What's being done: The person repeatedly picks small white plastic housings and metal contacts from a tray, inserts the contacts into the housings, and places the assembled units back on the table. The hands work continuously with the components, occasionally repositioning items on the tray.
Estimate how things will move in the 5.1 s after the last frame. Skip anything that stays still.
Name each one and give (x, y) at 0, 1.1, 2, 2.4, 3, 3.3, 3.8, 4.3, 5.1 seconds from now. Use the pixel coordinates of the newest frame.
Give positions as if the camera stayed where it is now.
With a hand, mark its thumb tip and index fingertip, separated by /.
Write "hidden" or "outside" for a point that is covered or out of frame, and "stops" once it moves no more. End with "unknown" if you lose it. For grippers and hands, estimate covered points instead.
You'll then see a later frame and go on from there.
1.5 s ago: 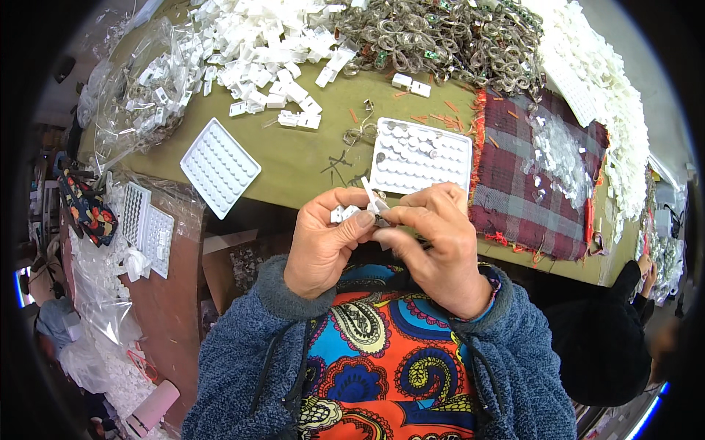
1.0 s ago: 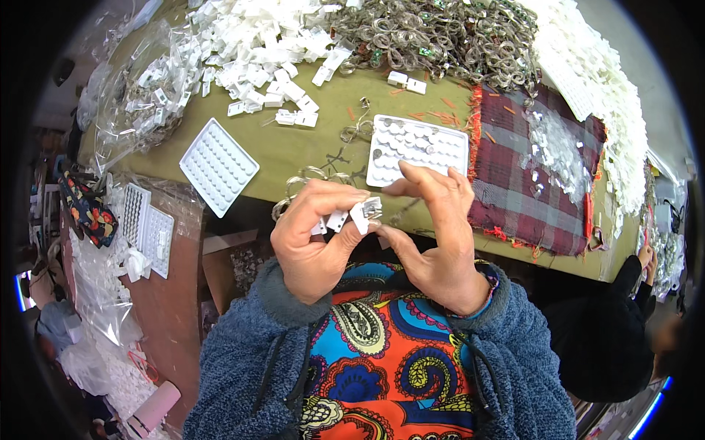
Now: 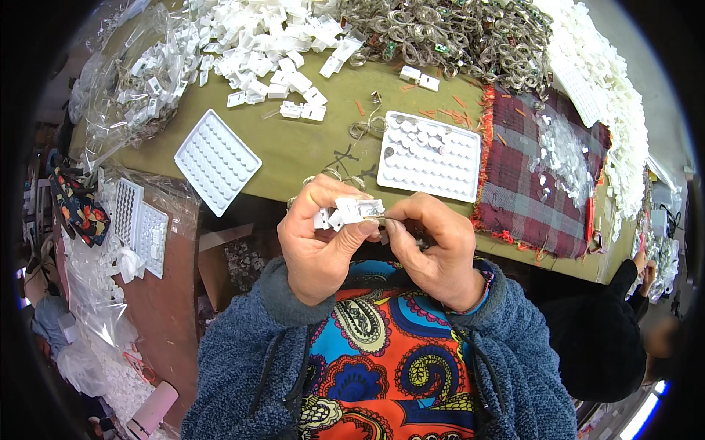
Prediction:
white plastic housings: (357, 209) (368, 207) (386, 189) (395, 196) (371, 201) (377, 190) (380, 200) (360, 194) (369, 205)
coiled wire with circuit board: (380, 220) (398, 231) (409, 214) (403, 214) (403, 215) (403, 216) (404, 218) (397, 217) hidden
left hand: (375, 221)/(360, 205) (358, 214)/(377, 200) (372, 197)/(381, 183) (387, 206)/(391, 189) (382, 206)/(387, 193) (376, 198)/(378, 197) (380, 202)/(381, 204) (358, 197)/(365, 199) (370, 211)/(375, 197)
right hand: (391, 224)/(392, 218) (417, 235)/(415, 239) (453, 149)/(451, 138) (417, 214)/(415, 199) (406, 210)/(397, 196) (453, 149)/(455, 126) (454, 140)/(451, 124) (456, 145)/(450, 131) (392, 217)/(385, 203)

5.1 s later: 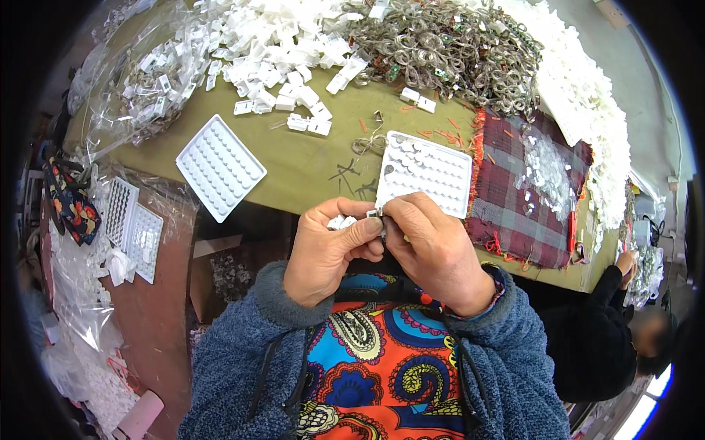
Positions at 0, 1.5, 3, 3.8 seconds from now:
white plastic housings: (369, 217) (404, 235) (409, 242) (405, 233)
left hand: (370, 222)/(373, 210) (396, 221)/(406, 227) (398, 240)/(409, 228) (407, 237)/(410, 225)
right hand: (391, 228)/(386, 215) (411, 257)/(424, 236) (428, 250)/(422, 231) (430, 238)/(432, 237)

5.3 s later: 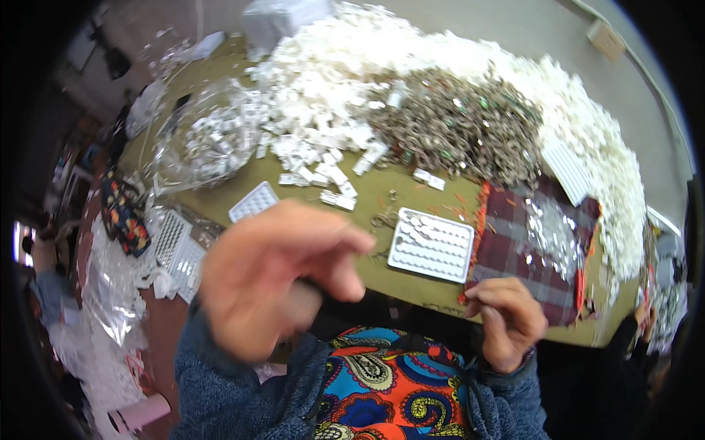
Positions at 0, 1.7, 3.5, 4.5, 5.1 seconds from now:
coiled wire with circuit board: (382, 218) (382, 218) (382, 218) (372, 227) (435, 270)

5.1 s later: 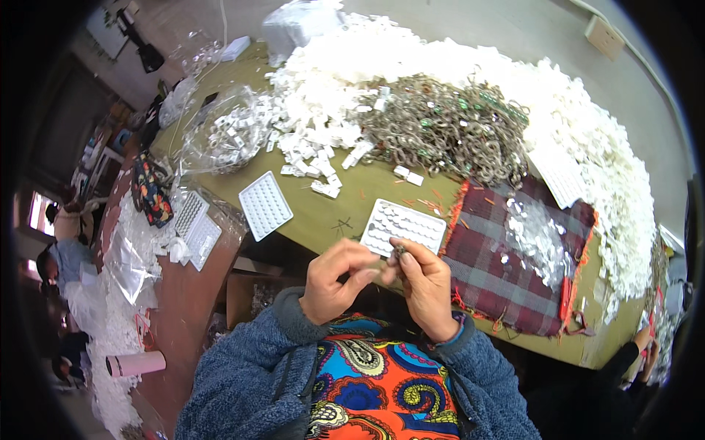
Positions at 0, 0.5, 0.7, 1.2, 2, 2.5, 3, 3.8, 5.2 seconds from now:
white hinged plastic housing: (325, 189) (325, 189) (325, 189) (325, 189) (381, 255) (376, 281) (354, 248) (365, 253) (350, 256)
coiled wire with circuit board: (397, 254) (369, 282) (371, 274) (358, 269) (392, 253) (384, 261) (374, 260) (370, 259) (363, 267)
empty white plastic tray: (266, 206) (266, 206) (266, 206) (255, 181) (265, 188) stops
left hand: (378, 276)/(377, 258) (345, 244)/(351, 236) (302, 216)/(297, 193) (278, 201)/(271, 187) (372, 267)/(367, 259) (375, 280)/(387, 277) (355, 262)/(362, 247) (357, 257)/(369, 255) (357, 269)/(356, 259)
right hand: (401, 256)/(390, 241) (379, 283)/(379, 282) (383, 277)/(384, 274) (372, 272)/(375, 271) (397, 258)/(398, 256) (393, 267)/(394, 264) (379, 265)/(381, 263) (368, 277)/(375, 265) (375, 282)/(378, 279)

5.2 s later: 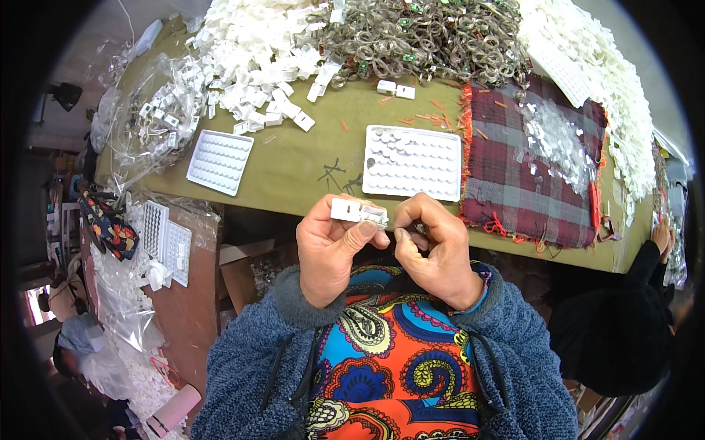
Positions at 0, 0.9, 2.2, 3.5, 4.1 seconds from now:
white hinged plastic housing: (358, 212) (376, 206) (373, 190) (374, 187) (378, 201)
coiled wire with circuit board: (382, 222) (385, 222) (389, 207) (388, 211) (383, 222)
left hand: (372, 225)/(365, 212) (366, 215)/(381, 200) (359, 198)/(372, 184) (359, 198)/(373, 189) (366, 211)/(381, 199)
right hand: (396, 234)/(400, 229) (396, 223)/(402, 206) (424, 151)/(420, 139) (410, 189)/(404, 177) (392, 217)/(379, 198)

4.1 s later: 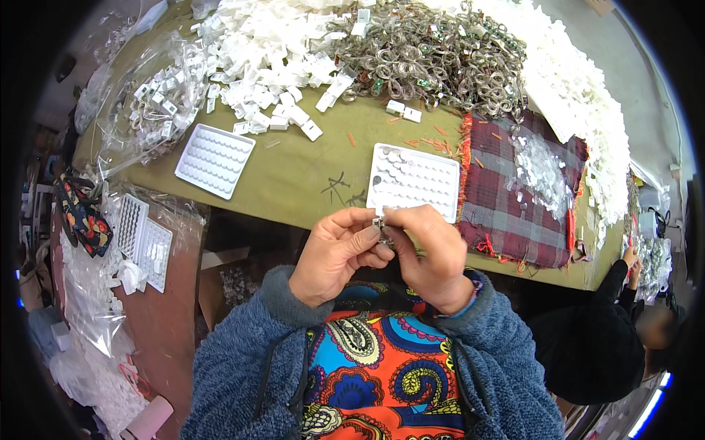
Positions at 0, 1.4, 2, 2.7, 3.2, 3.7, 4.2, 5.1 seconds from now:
white hinged plastic housing: (378, 218) (380, 222) (378, 229) (396, 240) (414, 243) (422, 253) (408, 241) (397, 243)
coiled wire with circuit board: (387, 239) (384, 236) (392, 259) (396, 259) (404, 259) (411, 259) (418, 259) hidden
left hand: (369, 227)/(383, 216) (368, 225)/(380, 219) (377, 236)/(382, 235) (385, 239)/(394, 235) (409, 230)/(415, 241) (418, 243)/(421, 242) (394, 236)/(409, 225) (386, 237)/(396, 232)
right hand: (395, 235)/(390, 216) (390, 226)/(390, 219) (396, 220)/(393, 211) (398, 243)/(396, 226) (414, 262)/(426, 242) (515, 220)/(519, 219) (457, 231)/(457, 228) (409, 243)/(411, 242)

